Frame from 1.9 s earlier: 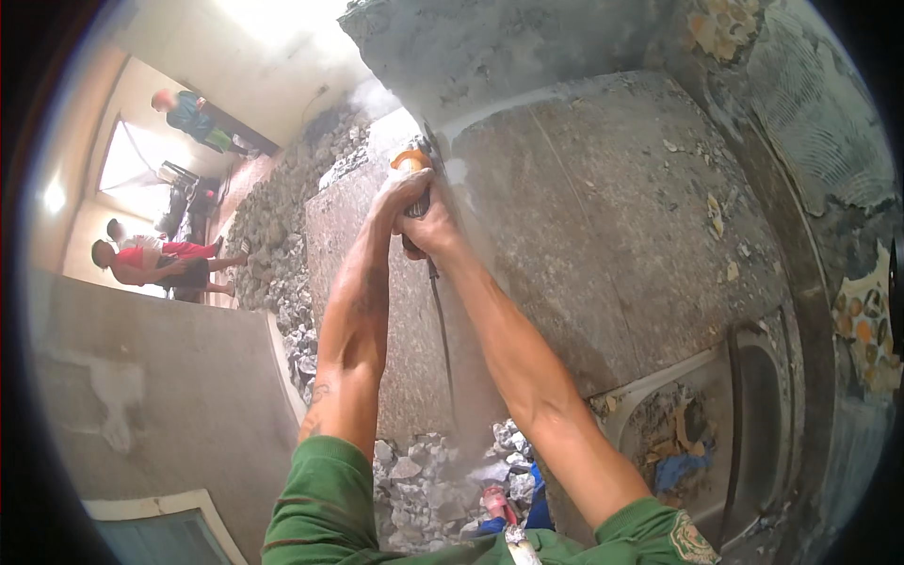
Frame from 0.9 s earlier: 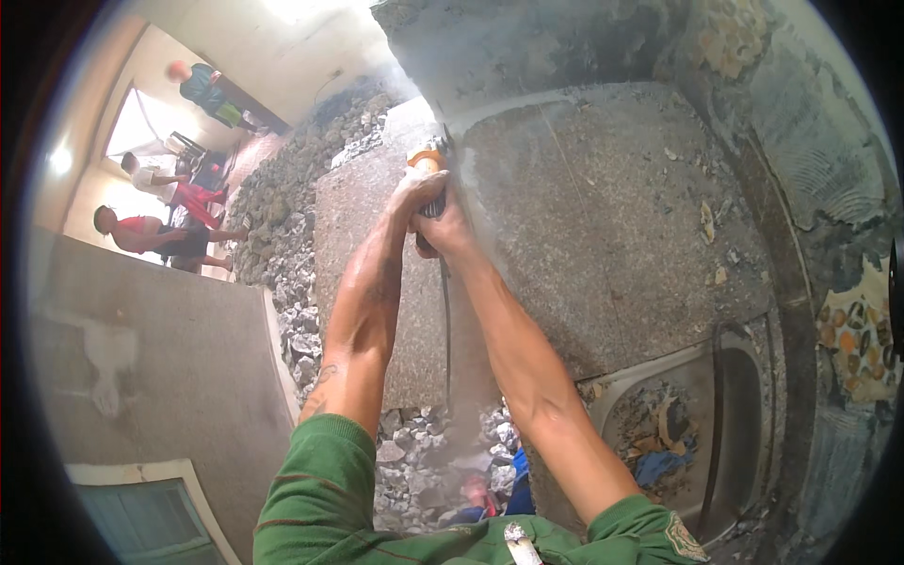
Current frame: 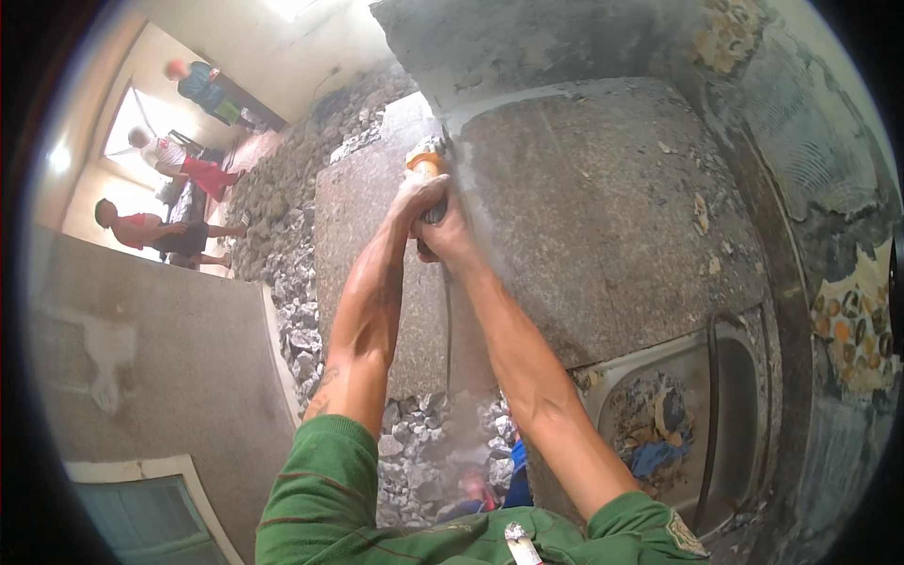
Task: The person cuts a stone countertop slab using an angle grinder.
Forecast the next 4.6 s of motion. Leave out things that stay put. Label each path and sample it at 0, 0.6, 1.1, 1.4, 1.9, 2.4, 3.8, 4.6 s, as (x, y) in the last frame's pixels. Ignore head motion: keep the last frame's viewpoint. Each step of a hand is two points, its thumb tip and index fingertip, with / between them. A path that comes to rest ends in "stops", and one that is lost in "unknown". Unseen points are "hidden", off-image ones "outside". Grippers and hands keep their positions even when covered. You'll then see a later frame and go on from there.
orange and black angle grinder: (428, 189) (427, 191) (423, 189) (415, 191) (419, 197) (415, 194) (421, 203) (424, 211)
cigarette: (521, 544) (521, 544) outside outside (653, 459) (607, 506) (612, 499) (613, 500)
left hand: (447, 172)/(415, 172) (440, 181)/(421, 176) (438, 181)/(428, 175) (433, 185)/(424, 181) (439, 188)/(429, 179) (434, 185)/(424, 182) (440, 193)/(430, 194) (444, 201)/(434, 201)
right hand: (409, 213)/(437, 179) (482, 247)/(508, 225) outside outside (675, 540)/(691, 489) (617, 509)/(627, 503) (615, 510)/(619, 500) (617, 507)/(620, 501)

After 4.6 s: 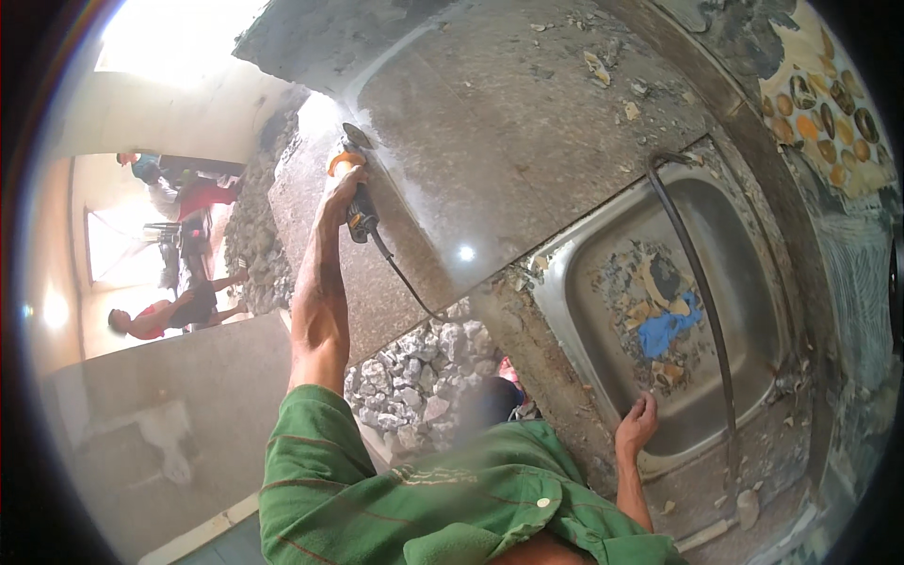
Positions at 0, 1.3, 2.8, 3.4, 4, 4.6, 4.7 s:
orange and black angle grinder: (350, 181) (353, 184) (353, 188) (350, 302) (380, 305) (361, 210) (358, 205)
cigarette: (648, 393) (649, 390) (646, 388) hidden hidden (427, 203) (423, 195)
left hand: (362, 165)/(357, 169) (364, 167)/(361, 175) (376, 182)/(374, 183) (356, 310)/(363, 302) (380, 304)/(388, 300) (372, 203)/(371, 210) (369, 195)/(369, 204)
right hand: (641, 398)/(644, 390) (642, 400)/(642, 388) (640, 398)/(642, 390) (609, 352)/(614, 336) (460, 358)/(473, 314) (382, 273)/(394, 206) (376, 267)/(397, 202)

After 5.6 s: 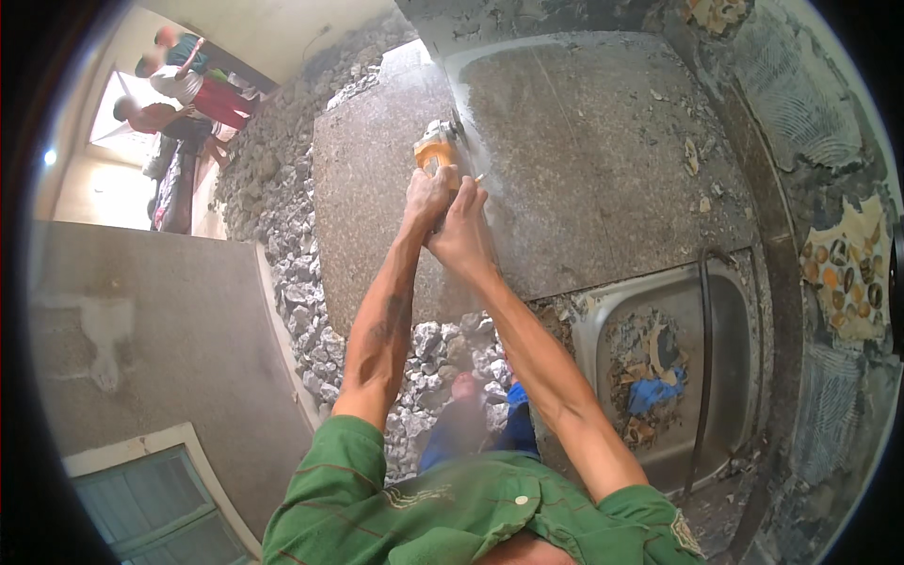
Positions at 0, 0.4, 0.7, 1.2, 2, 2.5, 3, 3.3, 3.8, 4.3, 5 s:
cigarette: (479, 178) (474, 164) (474, 162) (480, 165) (478, 178) (478, 174) (477, 179) (478, 182) (479, 186) (482, 191) (483, 198)
left hand: (448, 162)/(434, 175) (458, 165)/(450, 164) (468, 172)/(458, 171) (458, 156)/(451, 161) (452, 156)/(446, 168) (450, 154)/(451, 160) (449, 160)/(452, 164) (451, 161)/(452, 164) (453, 164)/(449, 170) (459, 170)/(453, 172) (456, 170)/(452, 180)
right hand: (424, 221)/(469, 174) (413, 198)/(455, 156) (411, 194)/(459, 160) (416, 197)/(464, 160) (415, 208)/(461, 176) (413, 199)/(460, 169) (412, 206)/(459, 172) (413, 208)/(460, 176) (414, 214)/(463, 178) (415, 219)/(468, 182) (414, 224)/(466, 190)

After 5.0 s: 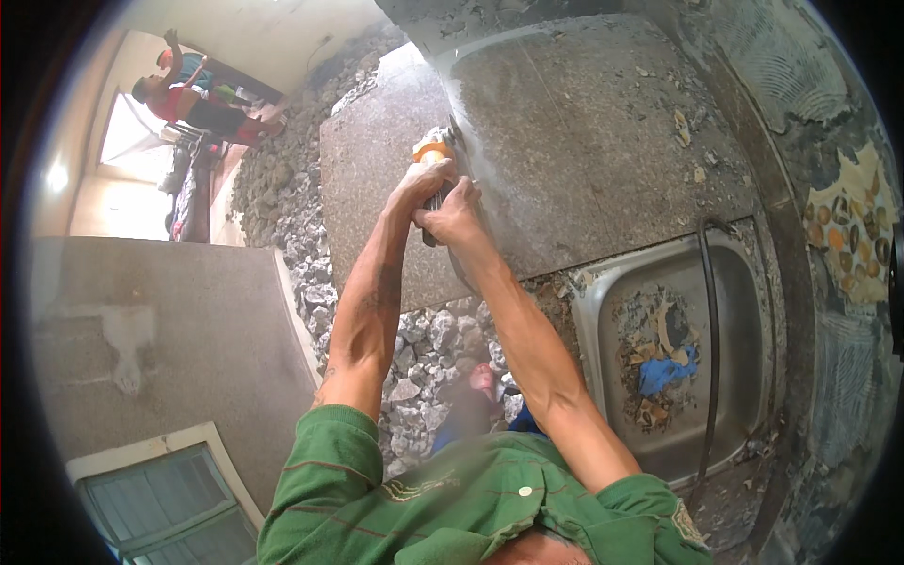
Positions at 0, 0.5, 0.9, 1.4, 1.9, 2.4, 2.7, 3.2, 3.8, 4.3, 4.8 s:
orange and black angle grinder: (434, 171) (433, 173) (434, 177) (434, 181) (435, 186) (437, 183) (436, 183) (430, 161) (436, 188) stops
cigarette: (475, 182) (475, 185) (476, 188) (476, 194) (477, 199) (480, 197) (480, 197) (473, 172) (478, 201) (478, 212) (475, 203)
left hand: (451, 160)/(449, 170) (451, 165)/(447, 172) (453, 169)/(449, 173) (454, 176)/(454, 178) (451, 175)/(446, 183) (453, 171)/(452, 176) (457, 173)/(453, 180) (447, 150)/(446, 158) (451, 173)/(449, 178) stops
right hand: (410, 210)/(460, 177) (412, 213)/(459, 181) (414, 217)/(460, 185) (414, 225)/(463, 190) (416, 227)/(461, 194) (420, 228)/(463, 190) (421, 225)/(466, 189) (414, 201)/(460, 168) (422, 235)/(465, 194) (417, 241)/(465, 206) (418, 232)/(458, 206)

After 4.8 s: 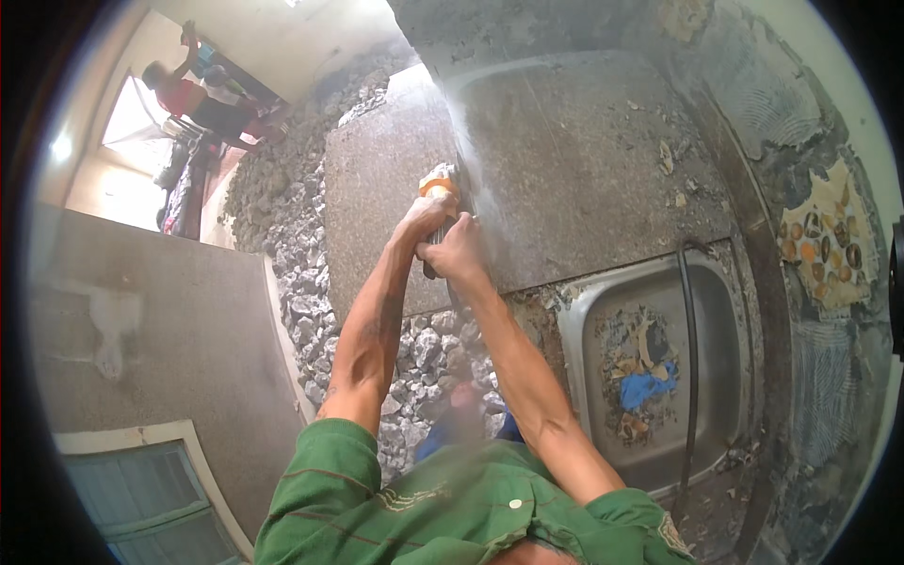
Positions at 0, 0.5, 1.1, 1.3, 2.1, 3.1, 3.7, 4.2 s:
orange and black angle grinder: (436, 203) (437, 204) (439, 208) (441, 208) (442, 215) (444, 218) (443, 224) (444, 228)
left hand: (453, 193)/(447, 197) (457, 198)/(447, 201) (461, 201)/(451, 204) (461, 198)/(453, 200) (458, 211)/(457, 210) (464, 219)/(452, 216) (466, 221)/(456, 218) (462, 222)/(461, 224)
right hand: (419, 240)/(457, 219) (421, 240)/(462, 219) (423, 244)/(457, 226) (419, 246)/(453, 228) (423, 254)/(461, 230) (427, 261)/(468, 231) (428, 267)/(468, 237) (429, 273)/(468, 246)

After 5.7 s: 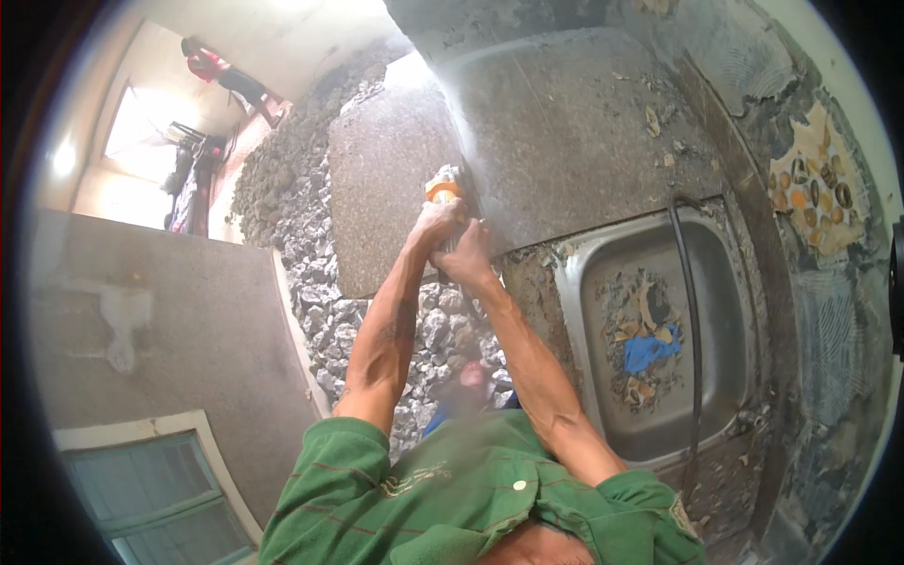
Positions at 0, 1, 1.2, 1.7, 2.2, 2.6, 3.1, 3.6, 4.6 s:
orange and black angle grinder: (444, 205) (445, 213) (446, 213) (448, 214) (447, 209) (442, 190) (436, 162) (436, 158) (446, 197)
left hand: (461, 205)/(459, 201) (468, 222)/(461, 213) (466, 216)/(459, 210) (467, 216)/(462, 214) (459, 209)/(449, 212) (455, 188)/(442, 202) (450, 162)/(433, 174) (451, 160)/(427, 171) (463, 204)/(431, 208)
right hand: (427, 251)/(474, 213) (432, 258)/(471, 226) (432, 260)/(470, 227) (433, 264)/(469, 230) (433, 266)/(477, 225) (436, 239)/(464, 211) (428, 208)/(462, 176) (427, 199)/(458, 166) (438, 251)/(472, 212)

